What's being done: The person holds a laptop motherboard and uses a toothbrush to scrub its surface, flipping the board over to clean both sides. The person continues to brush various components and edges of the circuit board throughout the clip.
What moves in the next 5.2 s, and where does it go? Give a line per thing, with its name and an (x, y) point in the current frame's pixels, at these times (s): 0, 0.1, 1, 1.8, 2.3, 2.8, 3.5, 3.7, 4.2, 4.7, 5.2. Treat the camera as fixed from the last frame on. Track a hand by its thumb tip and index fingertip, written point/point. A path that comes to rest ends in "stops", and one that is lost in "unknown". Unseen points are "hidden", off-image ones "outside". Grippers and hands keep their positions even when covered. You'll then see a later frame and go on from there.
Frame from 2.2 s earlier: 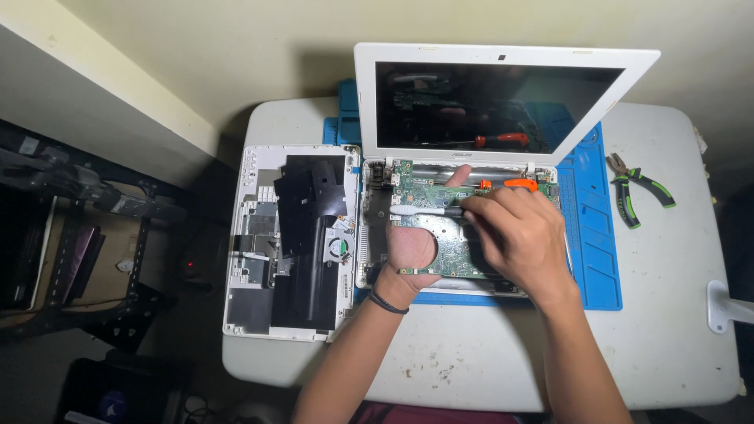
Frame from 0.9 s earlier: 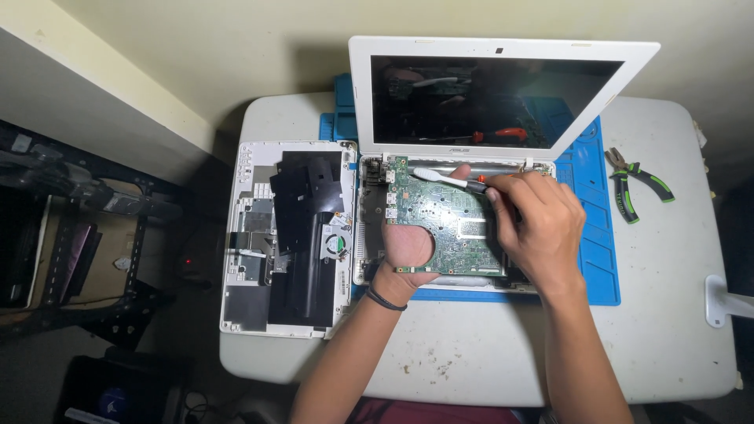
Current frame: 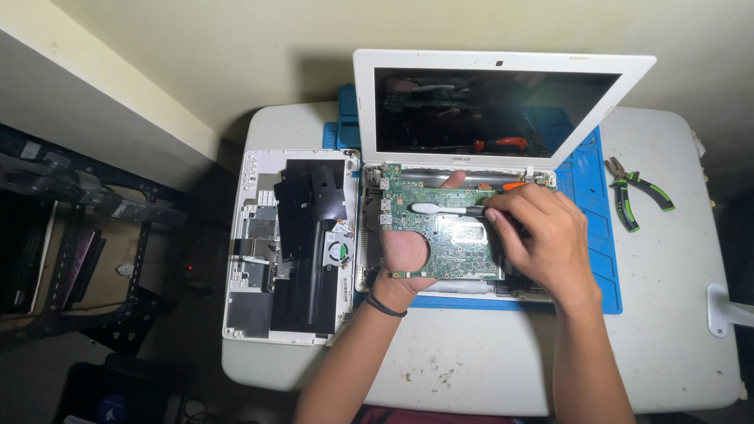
white and black toothbrush: (474, 211) (478, 210) (482, 200) (473, 217) (477, 195) (469, 196) (485, 203) (476, 209) (482, 202) (484, 206) (465, 213)
left hand: (388, 184)/(464, 166) (382, 184)/(465, 164) (408, 169)/(484, 167) (391, 177)/(467, 166) (387, 186)/(467, 169) (402, 182)/(473, 170) (388, 181)/(466, 167) (391, 185)/(463, 166) (398, 180)/(470, 165) (391, 182)/(460, 170) (398, 192)/(470, 173)

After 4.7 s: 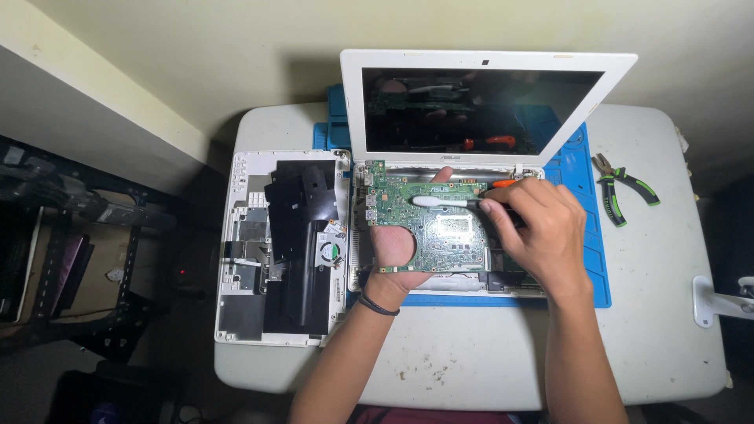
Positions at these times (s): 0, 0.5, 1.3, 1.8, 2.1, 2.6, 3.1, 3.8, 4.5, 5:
white and black toothbrush: (474, 204) (454, 212) (466, 205) (453, 202) (461, 190) (450, 196) (456, 191) (458, 181) (446, 190) (444, 187)
left hand: (381, 182)/(450, 168) (388, 192)/(459, 172) (377, 193)/(455, 169) (390, 196)/(448, 173) (391, 184)/(459, 168) (396, 181)/(459, 173) (389, 182)/(456, 164) (383, 183)/(448, 166) (370, 186)/(416, 174) (392, 184)/(453, 168)
right hand: (485, 202)/(489, 203) (463, 209)/(468, 209) (476, 203)/(480, 202) (463, 199)/(466, 198) (481, 191)/(472, 184) (474, 197)/(463, 194) (483, 192)/(469, 189) (483, 186)/(470, 182) (469, 190)/(457, 185) (470, 191)/(456, 185)

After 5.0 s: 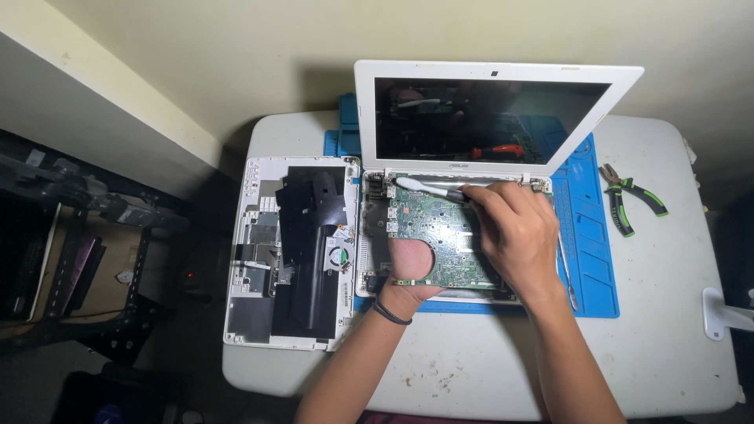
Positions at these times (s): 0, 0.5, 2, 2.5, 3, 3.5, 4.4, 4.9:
green laptop motherboard: (445, 238) (440, 234) (432, 232) stops
white and black toothbrush: (455, 196) (473, 204) (483, 213) (509, 200) (481, 229) (481, 230) (463, 250) (449, 255)
left hand: (402, 192)/(463, 177) (410, 186)/(469, 176) (389, 191)/(451, 172) (389, 192)/(455, 172) (382, 195)/(454, 172) (389, 181)/(459, 170) (384, 186)/(448, 169) (391, 182)/(457, 175)
right hand: (480, 199)/(467, 193) (496, 205)/(485, 200) (495, 210)/(500, 212) (522, 194)/(529, 199) (487, 222)/(499, 227) (487, 222)/(499, 227) (475, 243)/(487, 243) (457, 248)/(470, 250)

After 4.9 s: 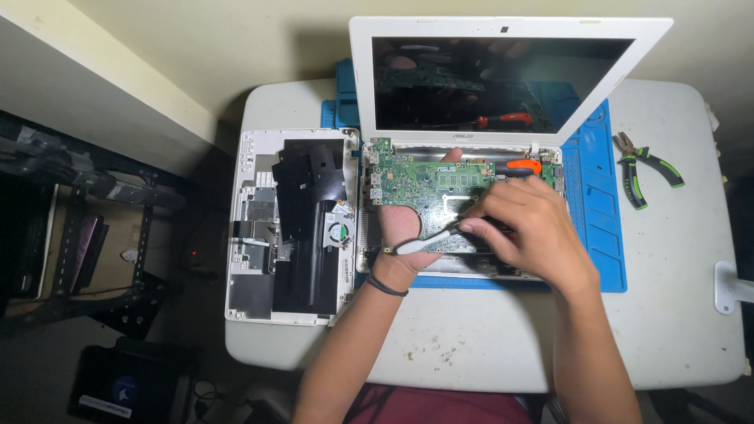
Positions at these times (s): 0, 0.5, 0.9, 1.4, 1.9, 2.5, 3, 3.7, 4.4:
green laptop motherboard: (431, 203) (432, 202) (428, 200) (423, 196) (423, 196) (428, 201) (424, 200) (423, 197) (415, 194)
white and black toothbrush: (452, 230) (486, 201) (484, 200) (482, 229) (510, 188) (486, 192) (536, 167) (491, 215) (509, 218)
left hand: (391, 155)/(462, 146) (389, 156)/(455, 149) (385, 156)/(450, 147) (373, 169)/(446, 136) (370, 164)/(446, 132) (387, 157)/(456, 148) (378, 158)/(449, 144) (372, 156)/(444, 144) (375, 156)/(435, 139)
right hand: (460, 222)/(474, 225) (502, 189)/(511, 200) (496, 190)/(506, 211) (490, 218)/(503, 221) (522, 184)/(532, 189) (499, 184)/(507, 194) (561, 159)/(565, 178) (504, 206)/(517, 214) (522, 211)/(536, 217)

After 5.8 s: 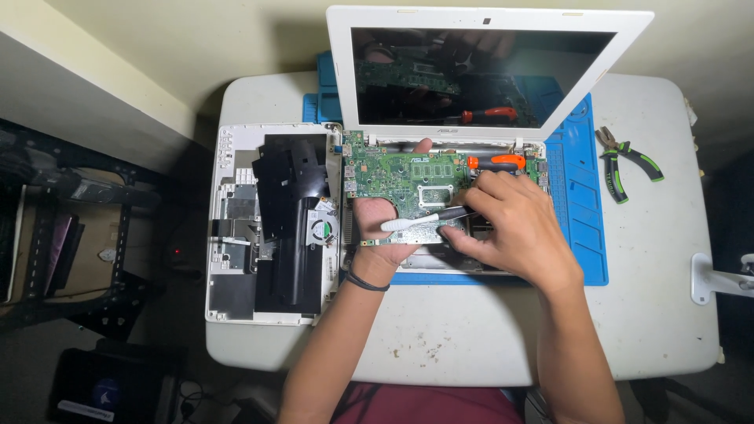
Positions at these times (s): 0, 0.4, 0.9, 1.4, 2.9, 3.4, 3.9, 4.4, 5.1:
green laptop motherboard: (406, 194) (407, 194) (407, 194) (406, 192) (390, 188) stops
white and black toothbrush: (443, 214) (434, 240) (428, 251) (427, 256) (434, 262) (436, 261) (517, 175) (511, 168) (487, 169)
left hand: (367, 157)/(424, 139) (371, 155)/(427, 137) (370, 160)/(425, 142) (370, 161)/(425, 141) (355, 159)/(407, 130) (352, 158)/(405, 129) (334, 164)/(394, 125) (337, 160)/(392, 123) (336, 172)/(398, 130)
right hand: (450, 226)/(459, 207) (440, 236)/(454, 225) (449, 252)/(457, 234) (450, 246)/(457, 233) (458, 237)/(459, 228) (459, 235)/(460, 225) (468, 198)/(456, 193) (460, 197)/(458, 188) (449, 200)/(451, 184)

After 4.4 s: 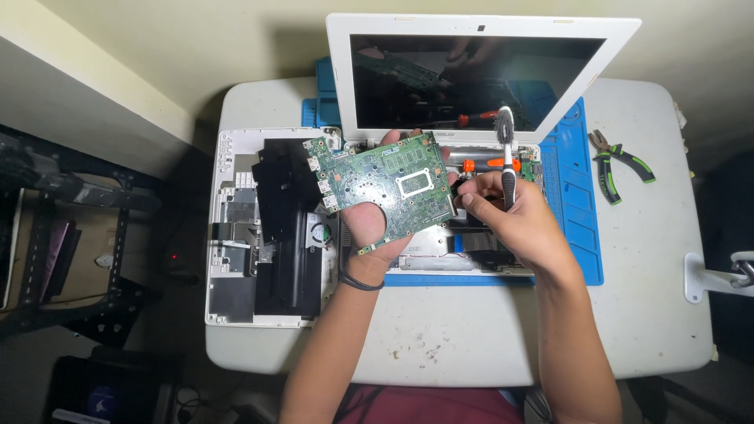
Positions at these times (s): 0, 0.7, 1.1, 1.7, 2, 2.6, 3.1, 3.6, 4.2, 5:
white and black toothbrush: (509, 171) (485, 172) (497, 179) (491, 201) (489, 209) (496, 205) (489, 192) (488, 206) (491, 200) (482, 200)
left hand: (338, 163)/(392, 127) (337, 176)/(398, 134) (332, 162)/(381, 125) (322, 190)/(382, 132) (321, 184)/(382, 134) (329, 177)/(393, 139) (338, 185)/(408, 141) (340, 182)/(398, 141) (343, 173)/(401, 141) (335, 189)/(392, 143)
right hand: (459, 200)/(458, 190) (448, 203)/(450, 187) (515, 178)/(508, 204) (493, 197)/(498, 211) (490, 205)/(495, 216) (500, 203)/(504, 210) (497, 192)/(500, 196) (493, 202)/(497, 203) (497, 196)/(498, 200) (490, 200)/(498, 192)

